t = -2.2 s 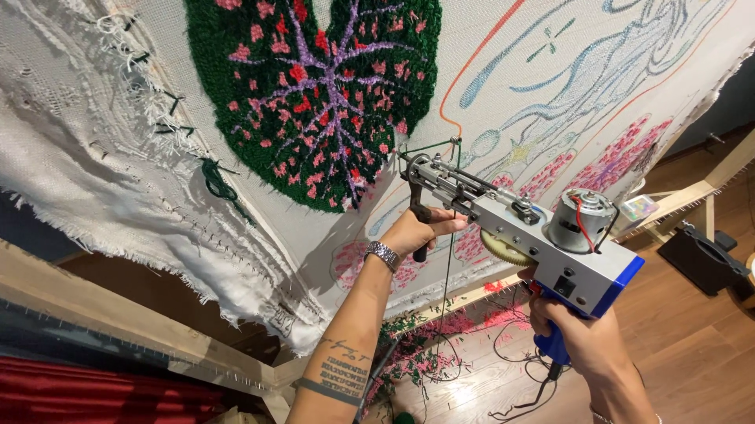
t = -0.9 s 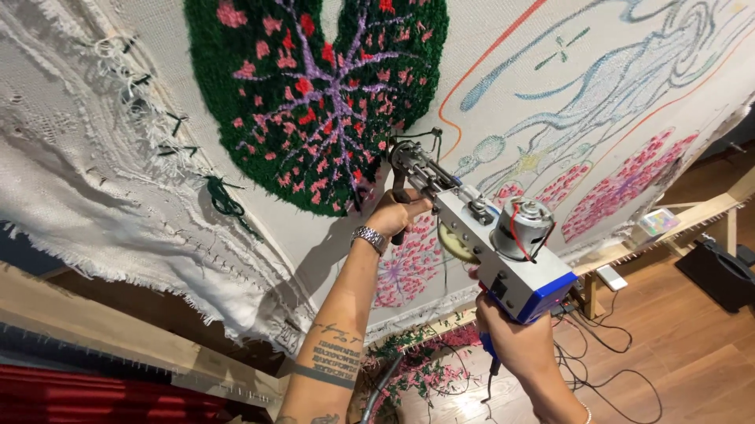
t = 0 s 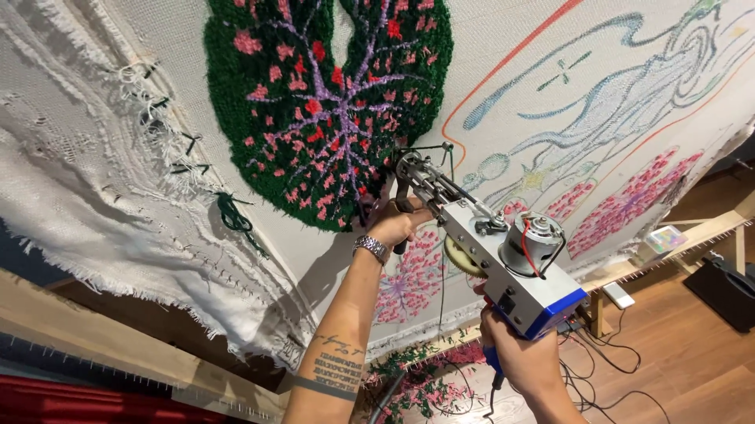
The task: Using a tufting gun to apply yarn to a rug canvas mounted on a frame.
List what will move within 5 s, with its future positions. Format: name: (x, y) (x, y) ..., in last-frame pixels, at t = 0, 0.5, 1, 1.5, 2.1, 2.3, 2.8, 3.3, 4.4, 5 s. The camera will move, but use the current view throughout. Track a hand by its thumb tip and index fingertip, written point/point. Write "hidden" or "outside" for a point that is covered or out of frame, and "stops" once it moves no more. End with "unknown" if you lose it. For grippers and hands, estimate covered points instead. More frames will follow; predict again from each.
silver and blue tufting gun: (498, 257) (503, 258) (510, 257) (555, 272) (574, 283) (559, 281) (548, 279) (540, 273) (496, 262) (495, 260)
green yarn strand: (442, 283) (438, 276) (450, 291) (455, 292) (464, 304) (464, 305) (457, 305) (456, 302) (437, 289) (436, 289)
left hand: (422, 223)/(436, 215) (434, 211)/(436, 208) (425, 218)/(438, 201) (465, 236)/(468, 238) (477, 255)/(477, 252) (477, 263)/(474, 262) (468, 269)/(462, 270) (469, 268)/(459, 267) (439, 226)/(438, 229) (436, 227)/(433, 225)
right hand: (487, 313)/(484, 295) (491, 312)/(488, 299) (497, 314)/(495, 301) (558, 341)/(559, 333) (579, 356)/(576, 340) (569, 351)/(564, 331) (553, 346)/(545, 322) (545, 337)/(540, 322) (493, 316)/(496, 305) (494, 317)/(500, 298)

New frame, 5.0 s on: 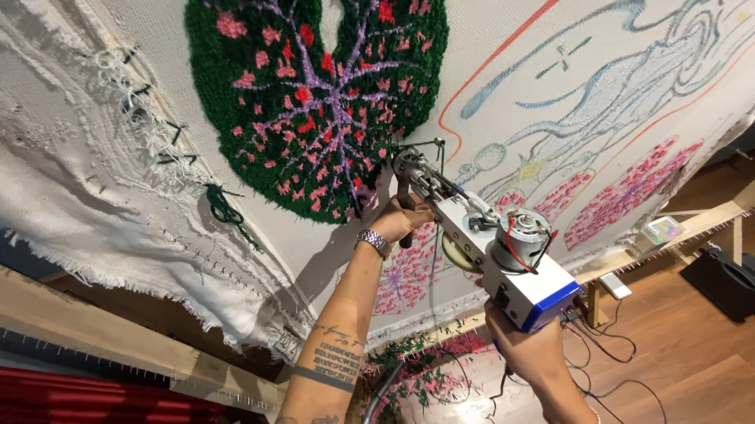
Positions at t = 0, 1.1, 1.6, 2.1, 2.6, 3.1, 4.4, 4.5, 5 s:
silver and blue tufting gun: (492, 252) (512, 251) (536, 251) (594, 275) (564, 280) (552, 268) (503, 255) (505, 256) (516, 252)
green yarn strand: (433, 280) (443, 279) (448, 278) (467, 292) (460, 303) (453, 297) (425, 277) (444, 284) (445, 278)
left hand: (433, 218)/(431, 216) (444, 207)/(439, 205) (452, 213)/(451, 210) (489, 239)/(495, 243) (476, 263)/(473, 267) (473, 258)/(466, 263) (440, 213)/(436, 212) (440, 212)/(437, 211) (436, 214)/(448, 203)
right hand: (490, 309)/(496, 290) (505, 309)/(507, 289) (533, 317)/(535, 301) (597, 345)/(593, 325) (571, 344)/(568, 330) (556, 333)/(547, 311) (493, 314)/(492, 297) (495, 314)/(494, 296) (503, 315)/(503, 296)

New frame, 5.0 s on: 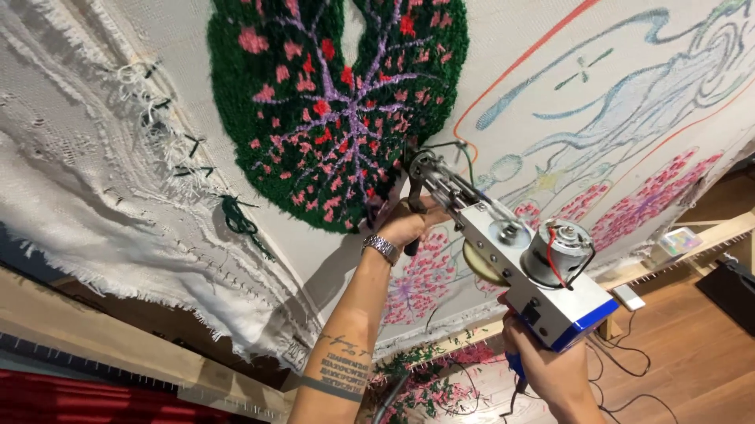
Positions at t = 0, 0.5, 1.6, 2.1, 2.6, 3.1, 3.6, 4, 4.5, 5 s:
silver and blue tufting gun: (523, 264) (531, 259) (565, 286) (551, 277) (506, 261) (505, 267) (517, 266) (518, 266) (533, 273) (590, 299)
green yarn strand: (451, 289) (455, 284) (469, 309) (462, 307) (451, 291) (441, 294) (456, 291) (450, 287) (450, 291) (469, 309)
left hand: (442, 223)/(454, 213) (446, 215)/(449, 210) (483, 266)/(481, 265) (476, 262)/(473, 263) (449, 226)/(443, 227) (448, 225)/(444, 222) (450, 220)/(453, 217) (449, 218)/(451, 214) (455, 225)/(459, 220) (496, 262)/(497, 265)
right hand: (509, 327)/(510, 308) (516, 327)/(513, 308) (570, 357)/(561, 329) (558, 344)/(556, 327) (507, 324)/(517, 302) (501, 326)/(505, 312) (508, 325)/(508, 310) (507, 327)/(507, 310) (523, 336)/(521, 314) (594, 373)/(591, 356)

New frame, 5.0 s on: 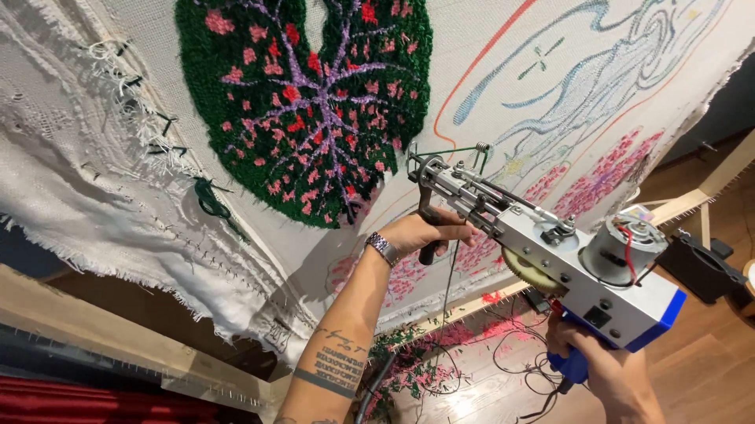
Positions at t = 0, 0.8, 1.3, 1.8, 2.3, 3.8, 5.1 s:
silver and blue tufting gun: (559, 261) (537, 256) (535, 252) (546, 261) (545, 252) (498, 247) (554, 250)
green yarn strand: (449, 280) (443, 284) (444, 277) (450, 282) (452, 279) (428, 270) (436, 280)
left hand: (472, 233)/(474, 237) (461, 246)/(453, 250) (459, 234)/(454, 234) (459, 237)/(453, 238) (462, 233)/(459, 234) (431, 207)/(429, 206) (460, 222)/(463, 217)
right hand: (566, 329)/(563, 315) (543, 317)/(538, 301) (543, 315)/(537, 299) (556, 324)/(549, 311) (554, 316)/(547, 301) (493, 303)/(493, 289) (560, 319)/(560, 304)

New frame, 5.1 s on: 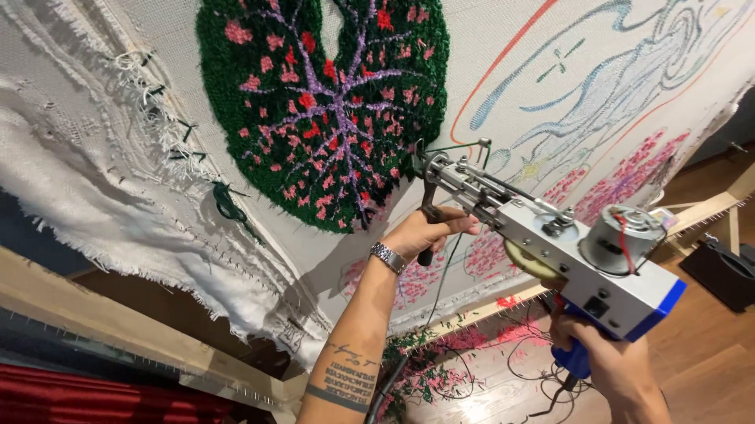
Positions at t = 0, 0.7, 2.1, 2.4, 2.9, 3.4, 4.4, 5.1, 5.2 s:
silver and blue tufting gun: (562, 253) (553, 257) (498, 243) (507, 243) (515, 241) (522, 234) (562, 259) (536, 240) (524, 235)
green yarn strand: (442, 280) (453, 286) (439, 272) (440, 271) (458, 273) (425, 265) (460, 285) (445, 276) (443, 275)
left hand: (467, 223)/(470, 218) (469, 247)/(461, 249) (442, 210)/(438, 210) (444, 208)/(446, 204) (447, 206)/(446, 204) (448, 207)/(443, 203) (478, 245)/(468, 249) (453, 229)/(455, 226) (452, 218)/(454, 220)
right hand: (567, 322)/(567, 308) (560, 323)/(556, 304) (496, 300)/(502, 289) (501, 301)/(505, 288) (506, 301)/(508, 289) (514, 299)/(514, 280) (568, 324)/(564, 308) (543, 304)/(542, 292) (530, 298)/(531, 286)

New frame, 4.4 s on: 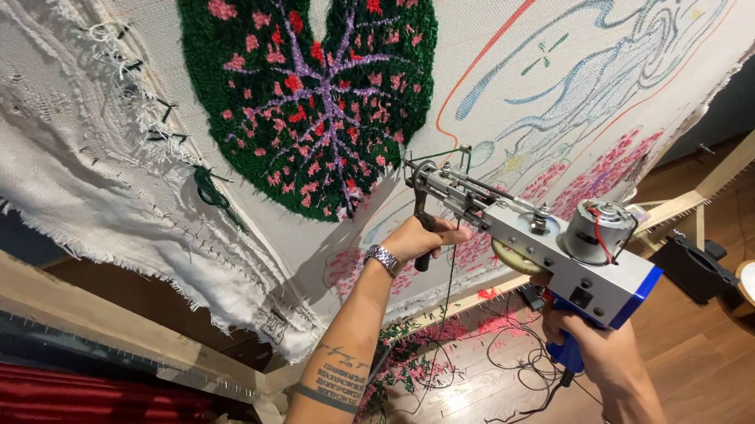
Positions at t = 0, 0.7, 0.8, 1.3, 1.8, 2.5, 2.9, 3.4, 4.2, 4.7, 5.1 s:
silver and blue tufting gun: (550, 249) (524, 230) (513, 226) (487, 236) (500, 231) (508, 225) (533, 225) (601, 242) (515, 233) (358, 219) (310, 226)
green yarn strand: (451, 277) (435, 268) (432, 267) (423, 265) (434, 260) (421, 256) (435, 260) (482, 279) (447, 323) (417, 272) (411, 284)
left hand: (468, 236)/(458, 241) (442, 221)/(445, 218) (441, 210)/(443, 212) (433, 201)/(427, 204) (436, 199)/(437, 196) (425, 198)/(432, 189) (441, 204)/(450, 197) (495, 230)/(499, 226) (427, 267)/(432, 283) (296, 286)/(304, 285) (264, 301)/(268, 294)
right hand: (556, 313)/(552, 297) (531, 293)/(530, 282) (519, 288)/(519, 276) (493, 290)/(501, 273) (499, 290)/(503, 273) (507, 284)/(506, 265) (539, 290)/(534, 270) (624, 309)/(612, 292) (509, 289)/(477, 273) (567, 305)/(568, 295) unknown

